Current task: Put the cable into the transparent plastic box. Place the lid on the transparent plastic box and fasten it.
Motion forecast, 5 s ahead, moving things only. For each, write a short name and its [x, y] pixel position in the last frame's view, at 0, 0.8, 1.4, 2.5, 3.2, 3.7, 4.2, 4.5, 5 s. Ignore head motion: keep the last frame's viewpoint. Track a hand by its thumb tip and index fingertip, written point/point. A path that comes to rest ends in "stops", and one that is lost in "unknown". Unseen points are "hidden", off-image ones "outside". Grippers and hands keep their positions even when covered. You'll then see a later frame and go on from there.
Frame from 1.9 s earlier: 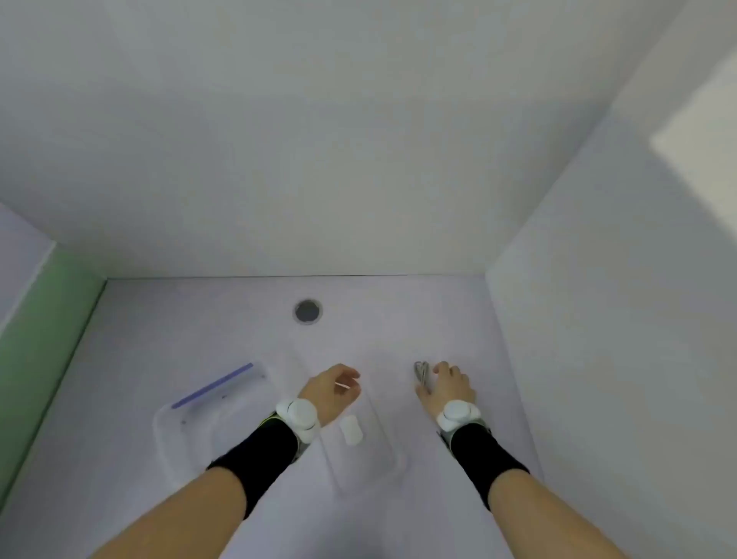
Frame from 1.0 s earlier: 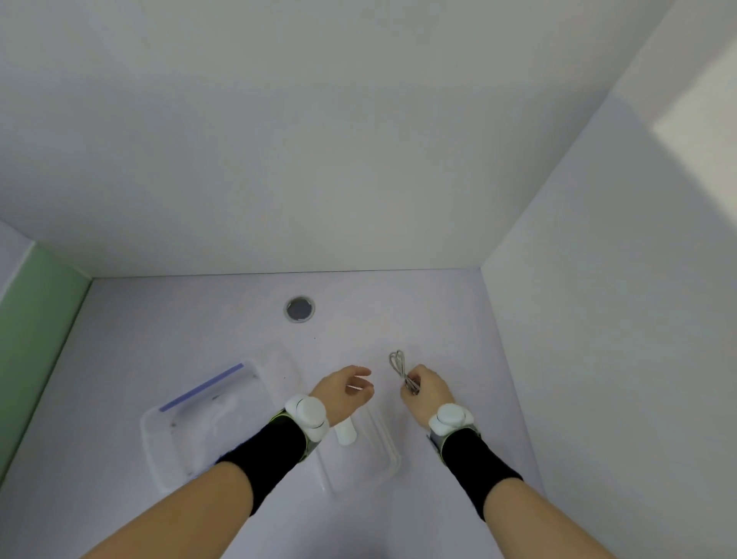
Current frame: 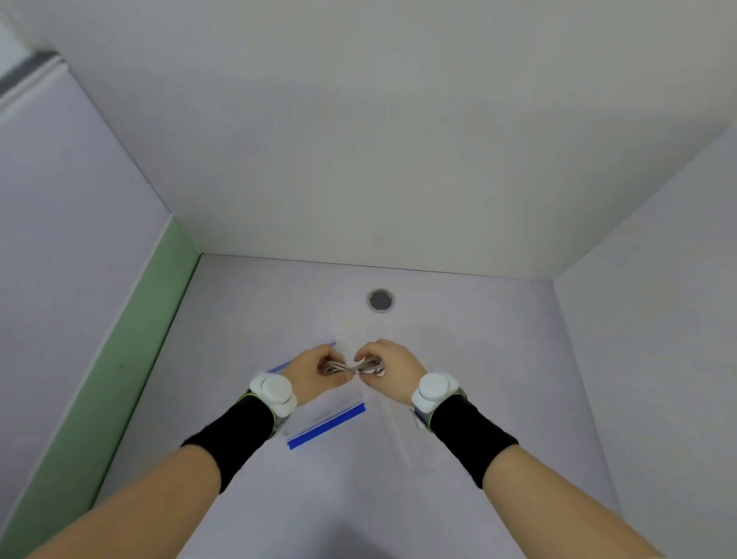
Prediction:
coiled gray cable: [354, 368] [329, 394] [329, 405] [351, 391] stops
transparent plastic box with blue latches: [319, 398] [319, 398] [319, 398] [320, 391] [329, 385] [333, 391] stops
left hand: [349, 378]/[343, 371] [321, 405]/[320, 398] [316, 411]/[321, 398] [298, 362]/[301, 351] [290, 375]/[293, 363] [306, 397]/[295, 387] [309, 387]/[297, 374] [331, 363]/[325, 347] [417, 414]/[408, 391]
right hand: [364, 374]/[358, 360] [376, 368]/[374, 359] [376, 382]/[373, 375] [343, 399]/[348, 433] [359, 378]/[362, 402] [366, 367]/[374, 388] [369, 365]/[380, 382] [400, 363]/[410, 375] [456, 394]/[463, 394]

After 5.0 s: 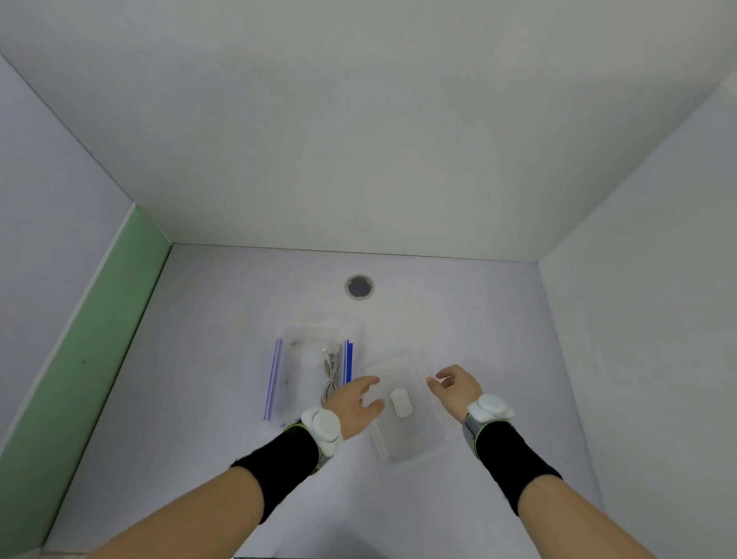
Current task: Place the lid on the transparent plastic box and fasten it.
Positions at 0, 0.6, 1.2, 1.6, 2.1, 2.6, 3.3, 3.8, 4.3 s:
transparent lid with blue label: [402, 405] [402, 405] [397, 365] [391, 346] [401, 331] [370, 337] [314, 338] [307, 361] [310, 372]
left hand: [385, 401]/[378, 378] [403, 419]/[399, 393] [421, 364]/[406, 337] [425, 346]/[410, 322] [404, 324]/[402, 302] [357, 325]/[353, 301] [273, 329]/[270, 308] [271, 357]/[264, 338] [277, 367]/[269, 349]
right hand: [429, 379]/[437, 378] [436, 398]/[435, 394] [434, 372]/[437, 367] [419, 351]/[421, 346] [397, 338]/[404, 332] [372, 328]/[374, 327] [336, 337]/[353, 336] [330, 357]/[344, 353] [335, 366]/[350, 359]

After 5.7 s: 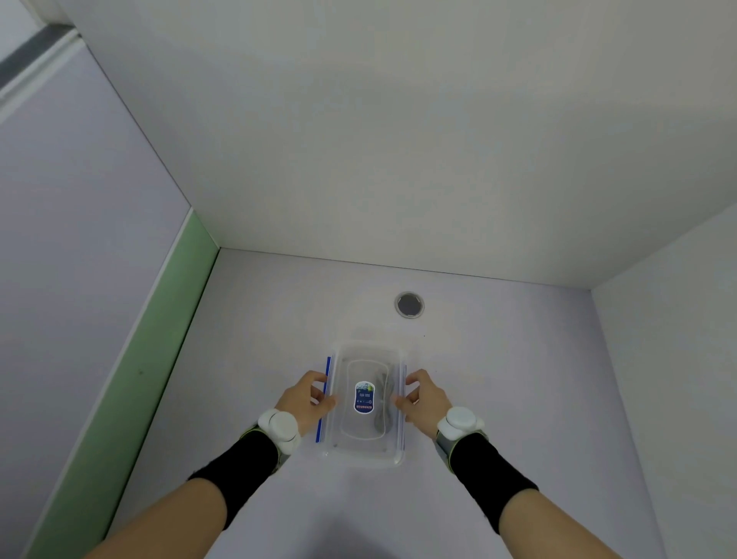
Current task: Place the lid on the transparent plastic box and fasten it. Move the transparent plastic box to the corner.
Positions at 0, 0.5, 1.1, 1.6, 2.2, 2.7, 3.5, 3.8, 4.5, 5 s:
coiled gray cable: [383, 402] [383, 402] [383, 402] [383, 402] [383, 402] [383, 402] [383, 402] [380, 394] [303, 310] [265, 290]
transparent plastic box with blue latches: [364, 407] [364, 407] [364, 407] [365, 403] [365, 404] [364, 405] [366, 404] [362, 395] [281, 306] [240, 286]
transparent lid with blue label: [364, 400] [365, 398] [367, 397] [365, 395] [365, 396] [364, 397] [366, 398] [362, 389] [279, 300] [239, 279]
left hand: [338, 395]/[327, 379] [338, 391]/[322, 377] [339, 390]/[321, 385] [338, 392]/[334, 394] [334, 392]/[328, 379] [338, 398]/[324, 378] [342, 448]/[322, 425] [338, 437]/[322, 416] [254, 340]/[244, 327] [225, 317]/[213, 324]
right hand: [391, 395]/[404, 385] [392, 392]/[412, 381] [394, 391]/[416, 382] [393, 395]/[407, 417] [396, 398]/[407, 417] [392, 400]/[401, 412] [390, 441]/[402, 439] [386, 428]/[400, 427] [301, 333]/[317, 335] [260, 312]/[275, 313]

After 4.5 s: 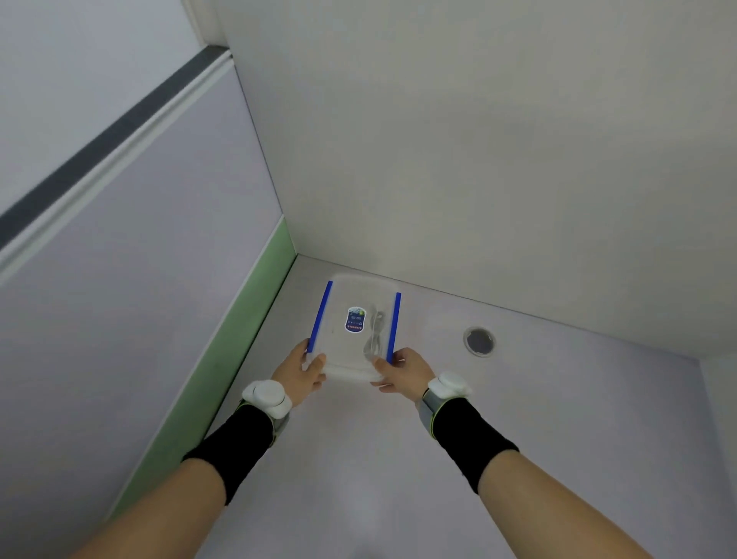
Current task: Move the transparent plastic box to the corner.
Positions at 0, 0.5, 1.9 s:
coiled gray cable: [374, 334] [338, 307] [320, 298]
transparent plastic box with blue latches: [355, 327] [316, 299] [303, 289]
transparent lid with blue label: [355, 322] [317, 293] [302, 283]
left hand: [325, 358]/[315, 341] [298, 328]/[285, 331] [281, 329]/[277, 332]
right hand: [371, 359]/[386, 363] [332, 329]/[346, 332] [312, 322]/[345, 314]

